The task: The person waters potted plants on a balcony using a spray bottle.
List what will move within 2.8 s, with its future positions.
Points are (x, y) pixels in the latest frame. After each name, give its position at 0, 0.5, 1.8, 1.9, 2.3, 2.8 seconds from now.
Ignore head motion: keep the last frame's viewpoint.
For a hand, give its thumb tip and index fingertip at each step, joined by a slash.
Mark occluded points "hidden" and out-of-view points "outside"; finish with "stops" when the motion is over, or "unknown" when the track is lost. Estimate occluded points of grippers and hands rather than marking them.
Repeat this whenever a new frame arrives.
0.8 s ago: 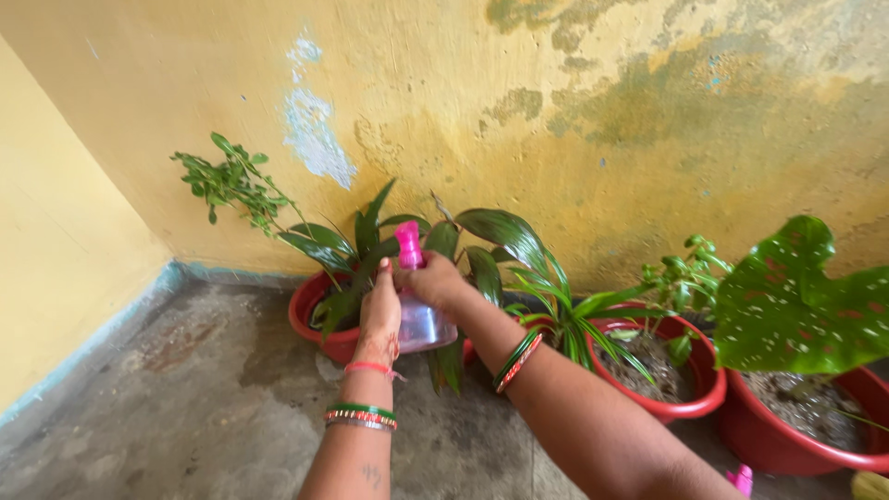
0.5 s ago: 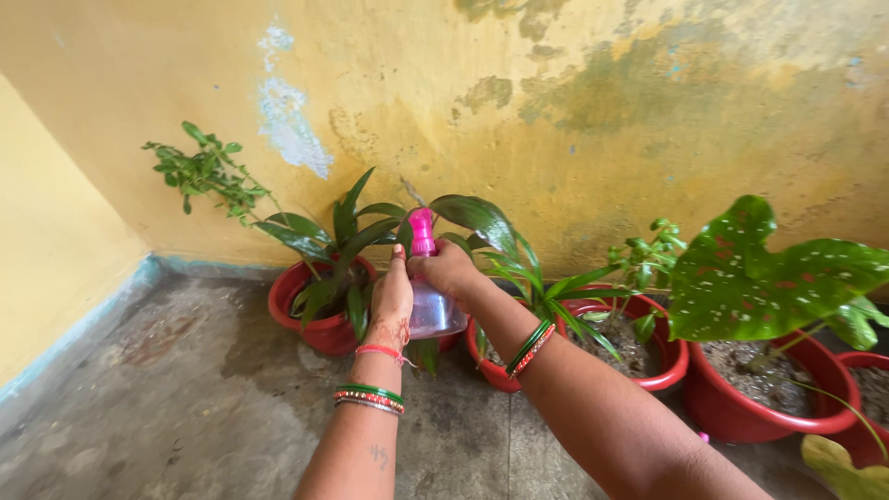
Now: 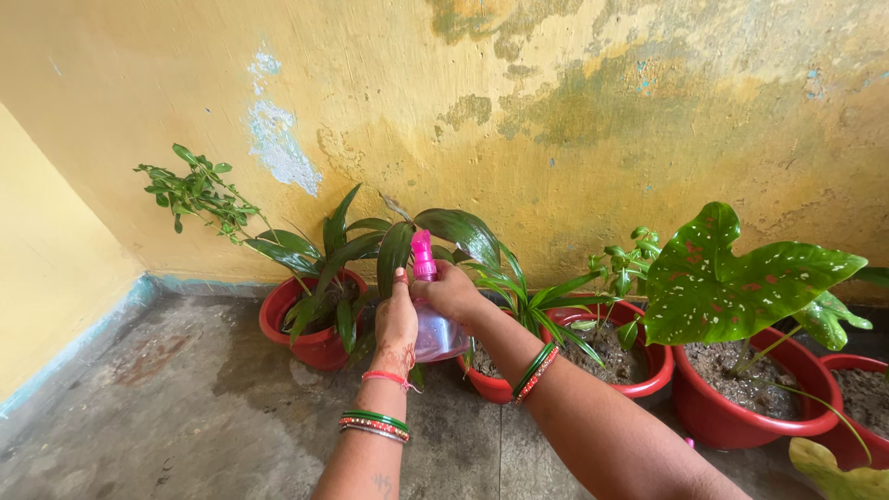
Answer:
clear spray bottle with pink nozzle: (432, 308) (428, 309) (452, 288) (456, 290) (454, 290) (440, 299)
left hand: (395, 270)/(413, 300) (395, 272)/(410, 302) (425, 249)/(437, 277) (426, 249)/(440, 277) (424, 251)/(437, 281) (407, 259)/(418, 289)
right hand: (410, 286)/(422, 268) (409, 290)/(417, 277) (431, 266)/(435, 252) (434, 266)/(438, 250) (432, 268)/(434, 251) (416, 276)/(416, 260)

